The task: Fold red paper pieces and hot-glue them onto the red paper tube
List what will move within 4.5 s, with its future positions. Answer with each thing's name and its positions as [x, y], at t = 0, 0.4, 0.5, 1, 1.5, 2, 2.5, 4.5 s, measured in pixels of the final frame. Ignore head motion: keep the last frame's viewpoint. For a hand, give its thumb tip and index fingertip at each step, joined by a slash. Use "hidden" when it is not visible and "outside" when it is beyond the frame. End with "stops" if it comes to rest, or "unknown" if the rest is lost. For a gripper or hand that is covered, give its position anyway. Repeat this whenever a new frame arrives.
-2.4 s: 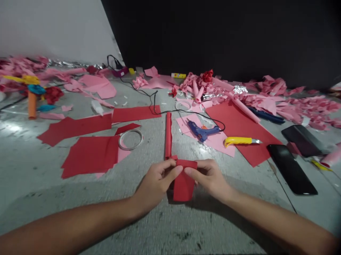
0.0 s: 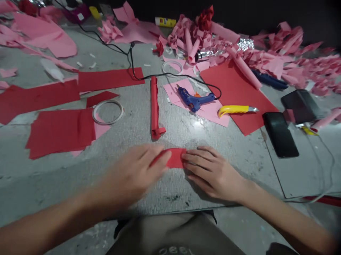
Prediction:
left hand: [163, 165]/[170, 153] [164, 191]/[171, 174] [164, 191]/[172, 172] [160, 188]/[170, 172] [161, 185]/[171, 171] [148, 185]/[158, 168] [155, 191]/[161, 173] [167, 183]/[179, 169]
right hand: [191, 175]/[182, 168] [193, 173]/[183, 166] [189, 177]/[178, 169] [197, 180]/[185, 169] [195, 184]/[186, 174] [196, 179]/[182, 172] unknown

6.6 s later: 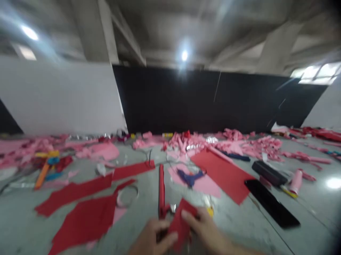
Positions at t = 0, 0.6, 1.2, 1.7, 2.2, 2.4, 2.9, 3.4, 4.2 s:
small folded red paper piece: [181, 224] [188, 210] [188, 210] [185, 210] [184, 210] [182, 209] [185, 207] [187, 214] [179, 254]
right hand: [180, 211]/[186, 221] [185, 219]/[182, 228] [184, 221]/[179, 227] [182, 217]/[181, 231] [192, 204]/[189, 228] [195, 199]/[191, 223] [176, 222]/[178, 234] [177, 226]/[180, 242] outside

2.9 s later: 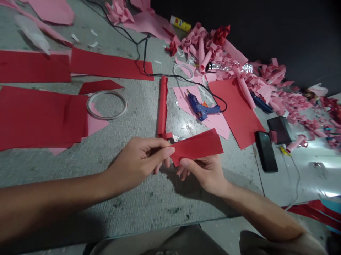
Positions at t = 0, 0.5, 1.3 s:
small folded red paper piece: [196, 147] [196, 155] [173, 177]
left hand: [174, 149]/[169, 167] [174, 155]/[168, 172] [157, 173]/[152, 179]
right hand: [180, 159]/[179, 168] [181, 164]/[180, 174] [185, 204]/[179, 193]

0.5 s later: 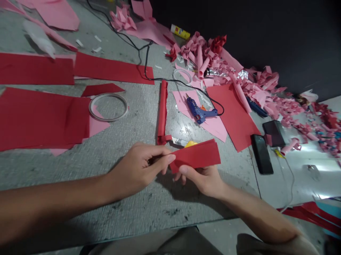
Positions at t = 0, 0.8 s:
small folded red paper piece: [195, 157] [172, 178]
left hand: [173, 156]/[167, 173] [156, 174]/[151, 181]
right hand: [180, 165]/[179, 175] [184, 205]/[178, 195]

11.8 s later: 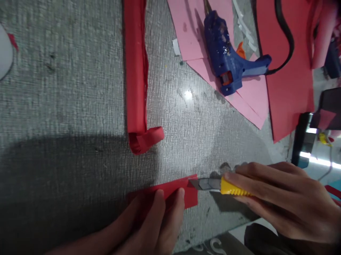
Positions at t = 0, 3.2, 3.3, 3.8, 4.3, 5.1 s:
yellow utility knife: [230, 186] [189, 193] [188, 193] [179, 197] [157, 212] [305, 188]
right hand: [247, 192]/[224, 178] [207, 196]/[185, 180] [206, 197]/[183, 180] [198, 201]/[176, 182] [180, 212]/[162, 190] [211, 230]/[203, 218]

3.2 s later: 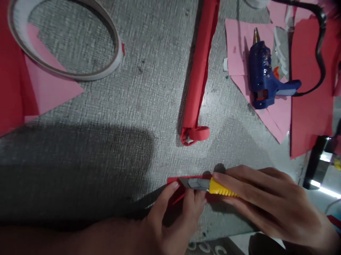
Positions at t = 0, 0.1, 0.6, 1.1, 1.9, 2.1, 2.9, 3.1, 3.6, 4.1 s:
small folded red paper piece: hidden hidden hidden hidden [189, 210] [171, 237] [188, 213] [183, 218] outside [246, 200]
yellow utility knife: [218, 187] [218, 187] [212, 188] [201, 194] [332, 195] stops
right hand: [232, 194]/[214, 176] [231, 194]/[213, 175] [225, 196]/[207, 176] [212, 201]/[197, 179] [235, 223]/[235, 208] [193, 237]/[183, 230] [210, 233]/[203, 223] outside/[182, 237] outside/[244, 236] [300, 195]/[237, 175]

